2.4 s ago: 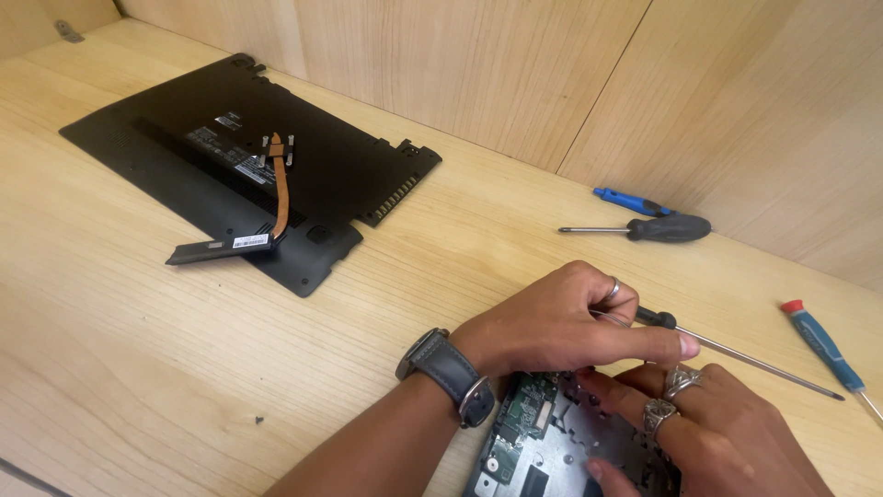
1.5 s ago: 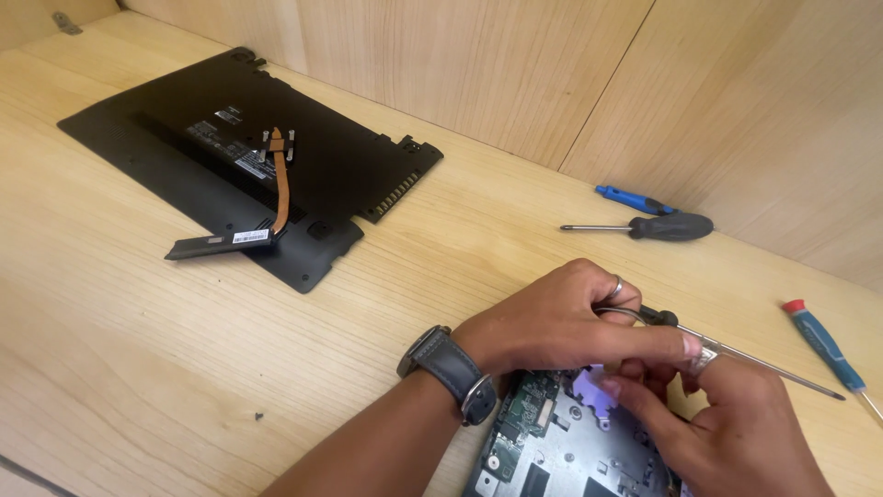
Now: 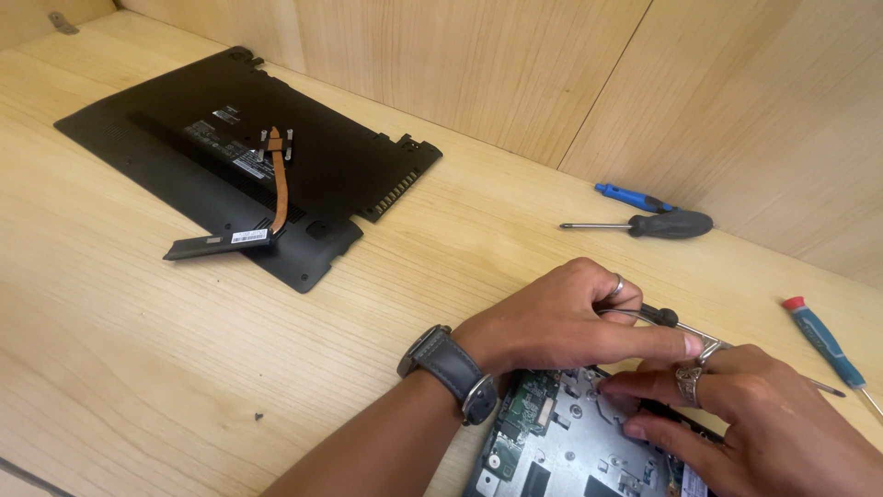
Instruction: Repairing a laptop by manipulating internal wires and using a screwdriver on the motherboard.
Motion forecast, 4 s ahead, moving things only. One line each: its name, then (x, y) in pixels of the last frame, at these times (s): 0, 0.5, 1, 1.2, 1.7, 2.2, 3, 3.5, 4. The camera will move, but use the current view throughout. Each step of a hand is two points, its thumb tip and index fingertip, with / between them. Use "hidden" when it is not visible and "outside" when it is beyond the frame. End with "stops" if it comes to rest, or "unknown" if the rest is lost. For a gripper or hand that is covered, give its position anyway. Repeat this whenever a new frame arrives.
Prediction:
small metal bracket plate: (617, 414) (615, 394) (598, 433) (616, 450) (612, 448) (601, 444) (598, 447) (596, 451) (588, 448)
right hand: (634, 427)/(606, 392) (631, 409)/(600, 377) (620, 453)/(596, 409) (639, 466)/(614, 424) (618, 474)/(614, 419) (602, 469)/(601, 422) (604, 473)/(603, 430) (626, 455)/(586, 431) (604, 475)/(586, 431)

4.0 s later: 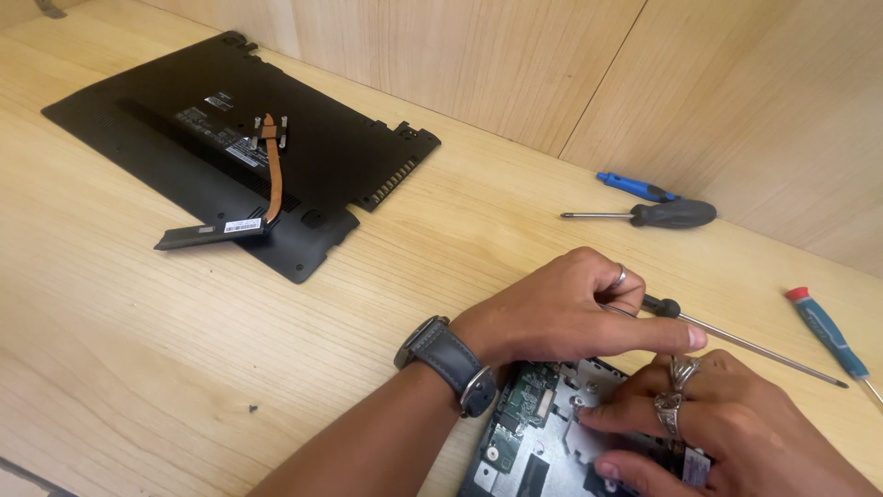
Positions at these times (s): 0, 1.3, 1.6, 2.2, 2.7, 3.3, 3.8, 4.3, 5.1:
small metal bracket plate: (590, 440) (583, 438) (579, 438) (571, 441) (588, 450) (633, 464) (634, 464) (632, 465) (644, 454)
right hand: (607, 468)/(589, 424) (595, 455)/(583, 421) (592, 454)/(578, 421) (587, 455)/(576, 425) (596, 489)/(574, 422) outside/(638, 451) (634, 496)/(638, 448) (632, 488)/(614, 439) (637, 487)/(649, 424)

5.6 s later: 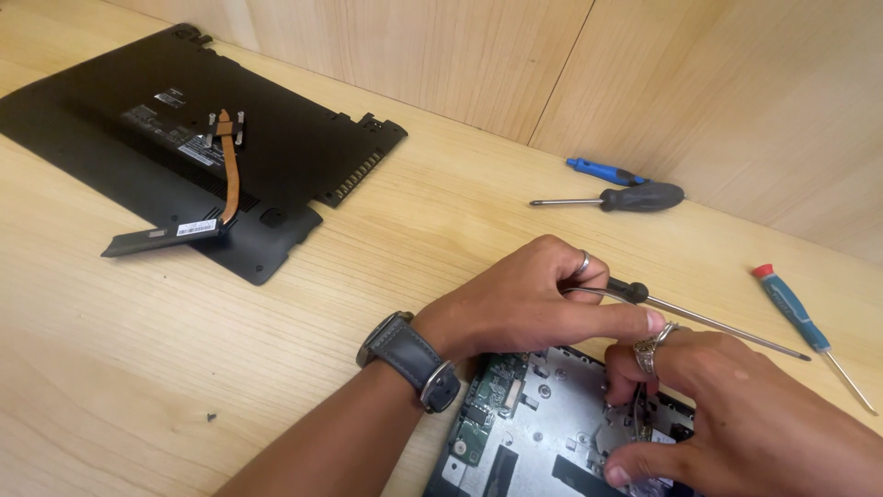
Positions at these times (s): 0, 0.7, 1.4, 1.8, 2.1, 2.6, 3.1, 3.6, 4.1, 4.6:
small metal bracket plate: (615, 435) (623, 434) (620, 437) (619, 433) (615, 447) (609, 452) (618, 460) (641, 450) (606, 448) (608, 435)
right hand: (608, 475)/(626, 414) (642, 476)/(624, 401) (630, 475)/(631, 412) (615, 464)/(624, 410) (605, 436)/(623, 425) (593, 445)/(611, 420) (592, 432)/(611, 425) (628, 413)/(617, 424) (590, 411)/(555, 428) (612, 418)/(599, 413)

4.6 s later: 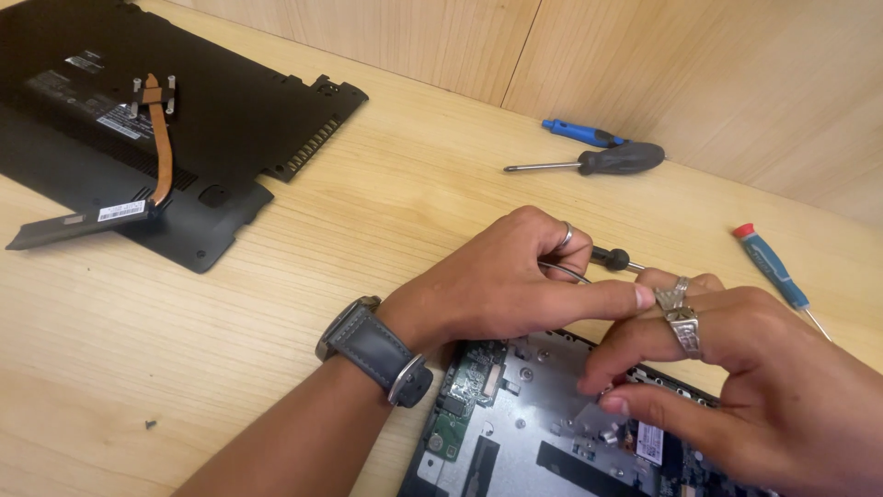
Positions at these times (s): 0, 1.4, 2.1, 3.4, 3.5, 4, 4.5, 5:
small metal bracket plate: (597, 418) hidden (599, 442) (591, 454) (595, 419) (615, 421) (607, 448) (592, 448)
right hand: (602, 400)/(588, 394) (563, 452)/(547, 429) (579, 422)/(547, 429) (599, 479)/(552, 454) (595, 459)/(539, 384) (594, 402)/(593, 414) (589, 420)/(567, 422) (562, 419)/(571, 440)

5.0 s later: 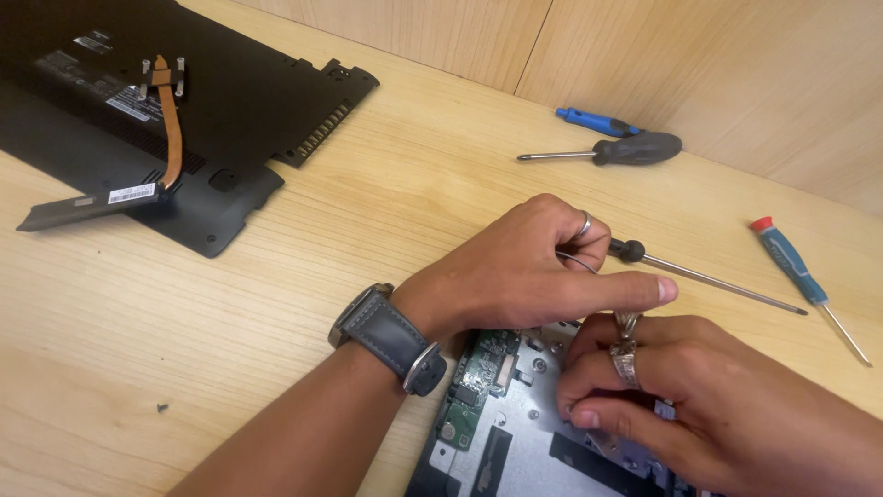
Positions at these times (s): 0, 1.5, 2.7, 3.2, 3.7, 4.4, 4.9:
small metal bracket plate: (607, 443) (614, 440) (636, 446) (615, 433) (622, 431) (626, 441) (628, 439)
thin black and gray antenna wires: (578, 261) (566, 265) (551, 268) (565, 262) stops
left hand: (666, 295)/(551, 265) (665, 301)/(549, 270) (645, 299)/(547, 270) stops
right hand: (577, 413)/(584, 434) (580, 463)/(549, 447) (596, 427)/(569, 444) (573, 392)/(561, 411) (581, 393)/(572, 416) (589, 415)/(586, 427) (588, 406)/(589, 422)

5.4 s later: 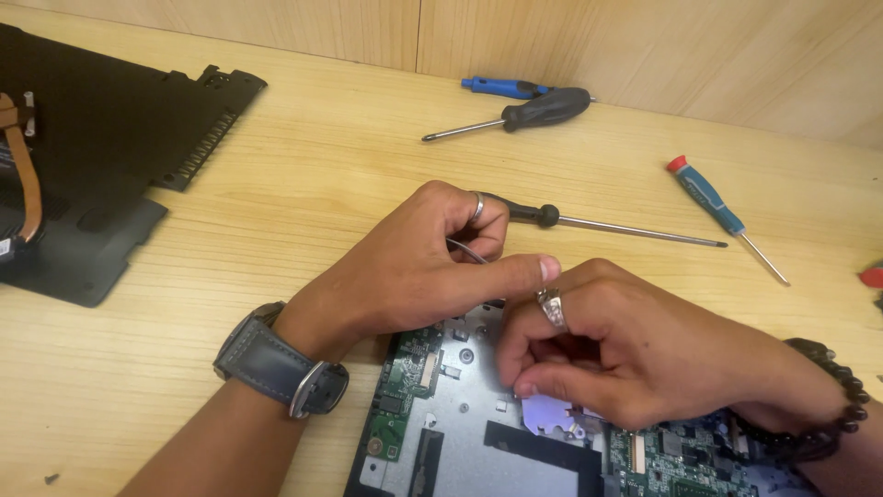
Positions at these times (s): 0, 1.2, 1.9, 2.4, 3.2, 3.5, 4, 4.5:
small metal bracket plate: (550, 413) (545, 420) (552, 404) (550, 405) (545, 402) (540, 400) stops
right hand: (506, 384)/(520, 398) (541, 422)/(522, 398) (543, 376)/(574, 392) (542, 369)/(577, 393) (550, 418)/(527, 394) (549, 413)/(519, 402) (562, 415)/(514, 362) (535, 403)/(525, 376)

